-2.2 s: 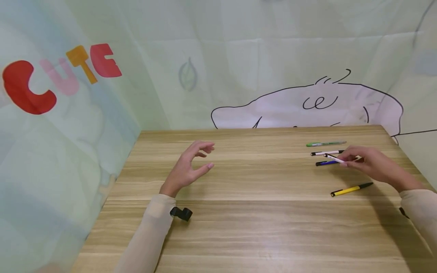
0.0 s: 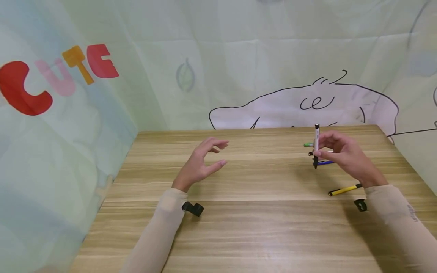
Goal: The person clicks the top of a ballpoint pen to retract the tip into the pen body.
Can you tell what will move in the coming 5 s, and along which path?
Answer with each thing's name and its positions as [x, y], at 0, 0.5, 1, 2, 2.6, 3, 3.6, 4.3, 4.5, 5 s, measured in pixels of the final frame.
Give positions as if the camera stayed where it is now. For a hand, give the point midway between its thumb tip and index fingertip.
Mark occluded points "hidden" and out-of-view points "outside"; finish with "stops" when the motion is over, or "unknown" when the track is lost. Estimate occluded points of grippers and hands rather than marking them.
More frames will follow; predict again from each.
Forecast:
white ballpoint pen with black grip: [316, 146] [313, 146] [308, 146] [303, 145] [299, 144] [297, 143] [294, 143] [290, 143] stops
left hand: [220, 152] [233, 150] [244, 145] [265, 142] [274, 140] [280, 138] [283, 136] stops
right hand: [306, 148] [302, 149] [297, 148] [291, 147] [287, 145] [285, 145] [283, 145] [279, 145] stops

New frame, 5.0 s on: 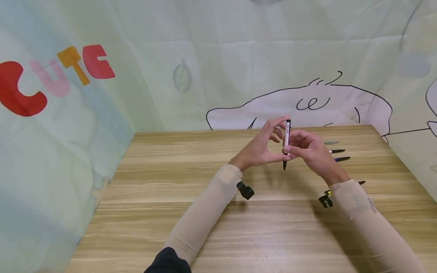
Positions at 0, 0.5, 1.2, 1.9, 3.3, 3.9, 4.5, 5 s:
white ballpoint pen with black grip: [286, 144] [285, 143] [290, 146] [297, 149] [320, 154] [329, 161] [332, 167] [333, 171]
right hand: [275, 145] [274, 145] [278, 148] [286, 151] [308, 154] [317, 161] [322, 167] [321, 172]

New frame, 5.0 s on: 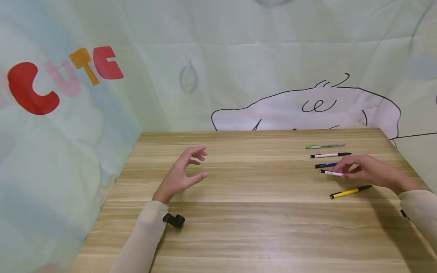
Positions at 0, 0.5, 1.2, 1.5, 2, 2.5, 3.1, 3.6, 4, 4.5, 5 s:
yellow ballpoint pen with black grip: [351, 191] [351, 191] [351, 191] [351, 191] [351, 191] [351, 191] [350, 191] [350, 192] [348, 192] [347, 187] [342, 176]
right hand: [326, 175] [326, 179] [330, 181] [331, 179] [333, 179] [331, 187] [332, 192] [334, 193] [335, 193] [333, 188] [330, 176]

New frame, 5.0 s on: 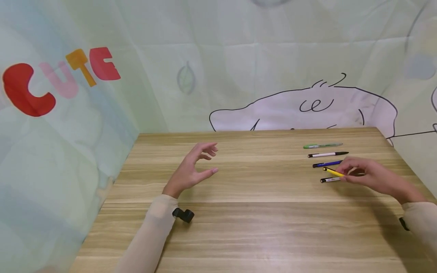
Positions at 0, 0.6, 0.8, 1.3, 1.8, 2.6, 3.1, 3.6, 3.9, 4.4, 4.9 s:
yellow ballpoint pen with black grip: [339, 175] [330, 163] [326, 161] [319, 155] [313, 152] [307, 148] [304, 146] [302, 145] [301, 145] [298, 143] [297, 143]
left hand: [209, 157] [219, 153] [222, 152] [232, 151] [242, 147] [261, 143] [275, 142] [283, 141] [286, 140] [289, 139] [289, 137]
right hand: [328, 175] [319, 164] [315, 161] [307, 155] [301, 151] [296, 147] [293, 145] [291, 144] [289, 144] [287, 143] [286, 142]

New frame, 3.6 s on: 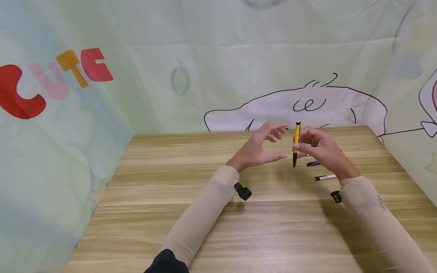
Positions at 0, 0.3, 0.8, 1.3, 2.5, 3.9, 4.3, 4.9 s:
yellow ballpoint pen with black grip: [296, 144] [294, 144] [292, 142] [291, 142] [290, 142] [293, 149] [299, 155] [311, 164]
left hand: [277, 141] [280, 140] [282, 138] [283, 137] [284, 136] [252, 143] [234, 148] [213, 155]
right hand: [285, 144] [283, 143] [281, 142] [280, 141] [279, 140] [282, 150] [288, 157] [299, 164]

